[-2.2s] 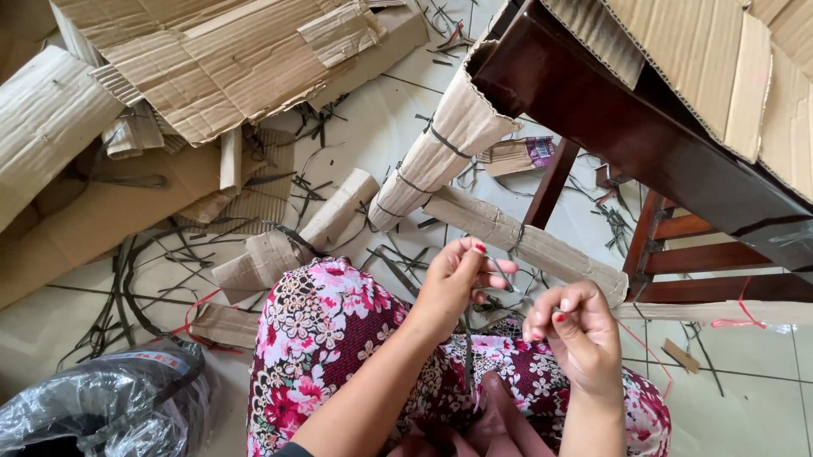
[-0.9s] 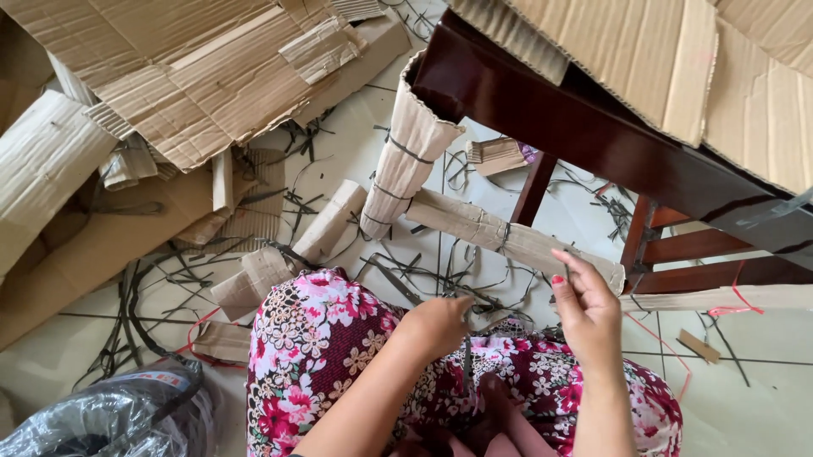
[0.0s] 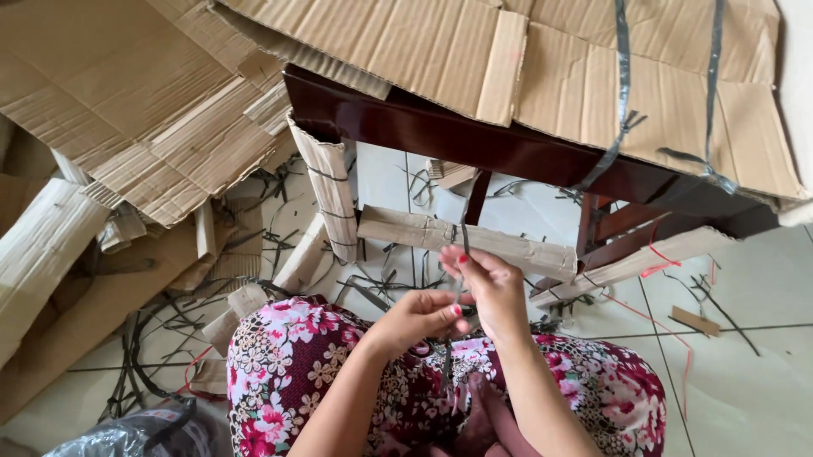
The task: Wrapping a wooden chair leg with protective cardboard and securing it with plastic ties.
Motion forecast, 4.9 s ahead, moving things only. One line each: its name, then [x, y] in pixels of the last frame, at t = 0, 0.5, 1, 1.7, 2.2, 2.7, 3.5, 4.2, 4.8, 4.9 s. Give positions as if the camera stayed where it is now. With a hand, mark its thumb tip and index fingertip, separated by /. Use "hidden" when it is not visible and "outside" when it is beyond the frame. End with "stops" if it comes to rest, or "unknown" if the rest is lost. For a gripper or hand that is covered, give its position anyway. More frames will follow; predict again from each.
dark plastic tie strip: [455, 302] [395, 251] [371, 251] [373, 254] [366, 254] [367, 256] [384, 267] [356, 269] [364, 250] [366, 250]
left hand: [460, 306]/[469, 298] [394, 248]/[403, 248] [373, 251]/[388, 251] [368, 261]/[382, 259] [365, 257]/[371, 258] [372, 258]/[375, 263] [388, 274]/[394, 265] [359, 277]/[367, 278] [354, 258]/[362, 255] [357, 255]/[363, 251]
right hand: [460, 250]/[453, 243] [391, 236]/[396, 222] [367, 239]/[350, 224] [372, 248]/[382, 223] [355, 245]/[383, 233] [353, 246]/[380, 236] [365, 237]/[377, 236] [362, 251]/[352, 243] [371, 242]/[370, 248] [373, 242]/[375, 245]

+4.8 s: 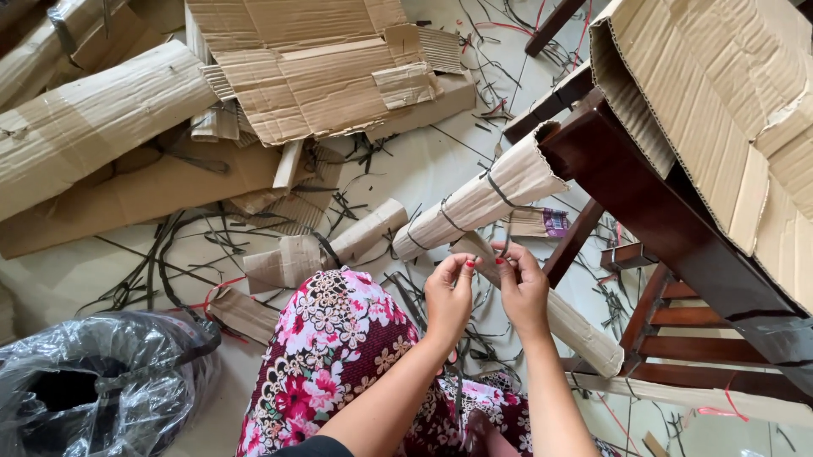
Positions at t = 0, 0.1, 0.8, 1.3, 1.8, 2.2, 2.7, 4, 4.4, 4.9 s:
dark plastic tie strip: [485, 260] [485, 260] [486, 259] [480, 259] [490, 266] [481, 275] [475, 264] [473, 260] [498, 251] [499, 249]
left hand: [470, 262]/[480, 262] [474, 260]/[481, 260] [481, 264]/[477, 240] [477, 271]/[464, 236] [503, 279]/[486, 263] [485, 287]/[477, 272] [474, 273]/[469, 271] [445, 285]/[450, 275] [500, 261]/[504, 258] [498, 251]/[502, 253]
right hand: [498, 256]/[494, 261] [497, 257]/[497, 260] [491, 254]/[489, 256] [489, 253]/[484, 255] [498, 261]/[486, 264] [495, 274]/[482, 267] [491, 248]/[487, 253] [484, 228]/[484, 236] [499, 228]/[492, 234] [499, 228]/[497, 234]

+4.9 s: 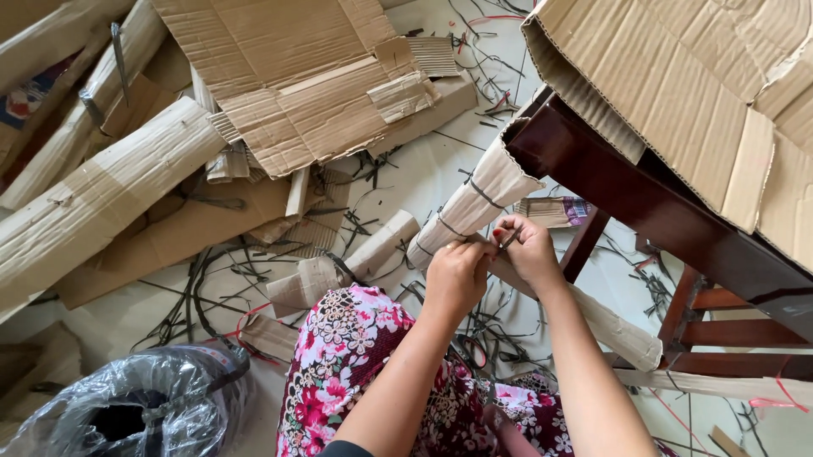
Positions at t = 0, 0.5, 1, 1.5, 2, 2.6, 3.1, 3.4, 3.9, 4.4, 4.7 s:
dark plastic tie strip: [495, 250] [497, 248] [494, 250] [491, 249] [483, 248] [489, 252] [489, 254] [490, 251] [487, 259] [494, 260] [501, 270]
left hand: [491, 253]/[495, 254] [493, 249]/[496, 246] [490, 252]/[487, 247] [487, 251]/[484, 245] [490, 264]/[481, 248] [483, 254]/[489, 254] [489, 253]/[486, 254] [484, 259]/[480, 256] [477, 275]/[476, 276] [492, 288]/[477, 270] [503, 268]/[511, 266]
right hand: [495, 227]/[494, 234] [504, 252]/[509, 252] [497, 250]/[503, 240] [496, 247]/[491, 252] [491, 245]/[483, 246] [490, 256]/[487, 259] [490, 259]/[488, 259] [498, 248]/[495, 249] [501, 237]/[503, 241] [523, 249]/[523, 251] [525, 308]/[524, 307]

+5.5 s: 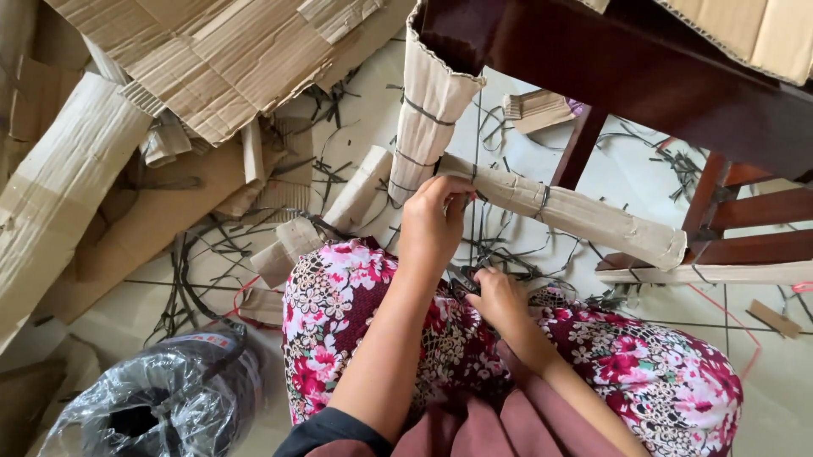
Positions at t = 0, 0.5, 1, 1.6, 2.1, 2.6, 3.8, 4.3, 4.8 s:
dark plastic tie strip: [474, 198] [454, 201] [443, 203] [453, 244] [484, 305] [488, 294] [569, 298] [586, 242] [558, 251]
black-handled scissors: [465, 279] [546, 311] [493, 263] [509, 275] [508, 297] hidden [521, 307] stops
left hand: [461, 195]/[472, 187] [441, 201]/[440, 194] [435, 214]/[437, 209] [439, 248]/[451, 241] [474, 302]/[471, 305] [481, 298]/[475, 304] [565, 311]/[566, 290] [557, 282]/[550, 273] [544, 268]/[542, 260]
right hand: [471, 296]/[478, 284] [543, 326]/[539, 318] [520, 288]/[507, 299] [539, 307]/[538, 286] [519, 310]/[514, 304] [487, 260]/[484, 239] [588, 290]/[583, 292] [621, 208]/[622, 204] [582, 210]/[589, 202]

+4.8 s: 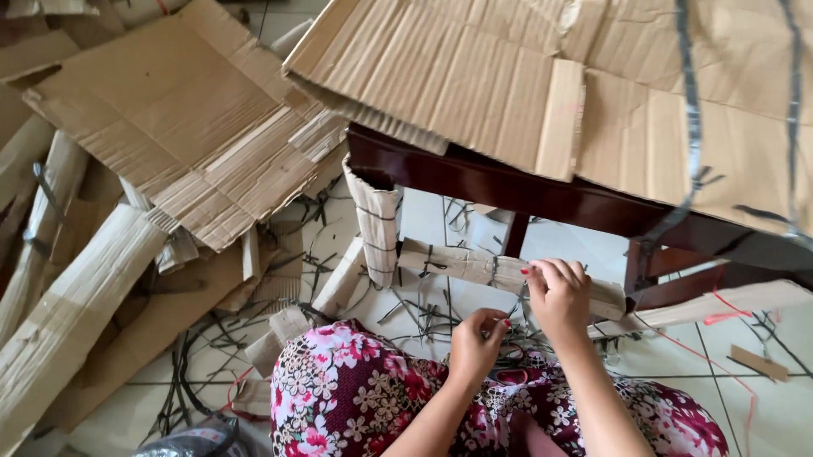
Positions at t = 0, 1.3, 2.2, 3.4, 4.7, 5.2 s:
dark plastic tie strip: [513, 308] [509, 301] [503, 304] [508, 303] [520, 281] [526, 291]
left hand: [503, 326]/[502, 319] [514, 319]/[502, 294] [496, 302]/[501, 298] [503, 307]/[511, 311] [516, 288]/[514, 275] [516, 299]/[516, 292]
right hand: [525, 269]/[533, 261] [492, 269]/[521, 283] [494, 272]/[519, 271] [519, 289]/[511, 274] [526, 291]/[523, 298] [530, 284]/[532, 287]

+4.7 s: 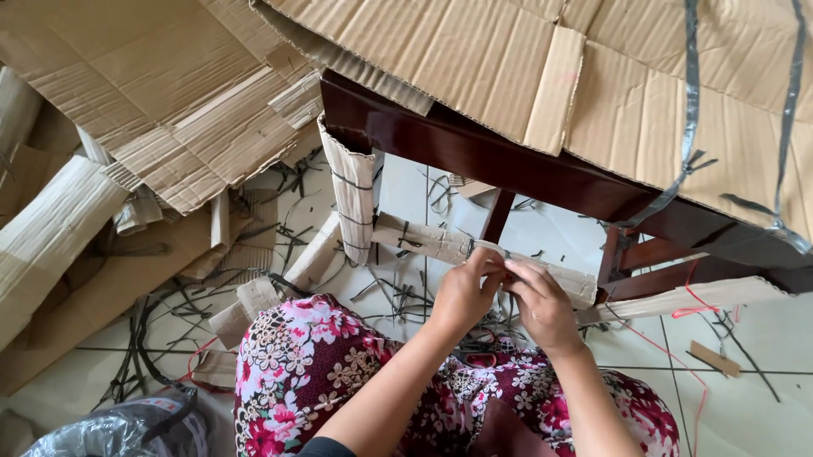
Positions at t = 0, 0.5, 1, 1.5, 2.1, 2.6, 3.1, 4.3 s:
left hand: [499, 274]/[498, 261] [498, 286]/[499, 278] [498, 279]/[496, 278] [508, 282]/[507, 278] [497, 281]/[496, 276] [512, 286]/[502, 273] [493, 287]/[489, 288] [503, 271]/[504, 270]
right hand: [508, 278]/[505, 285] [513, 272]/[515, 274] [516, 278]/[509, 277] [517, 272]/[509, 273] [508, 276]/[504, 279] [515, 268]/[512, 282] [512, 270]/[507, 269] [506, 249]/[508, 251]

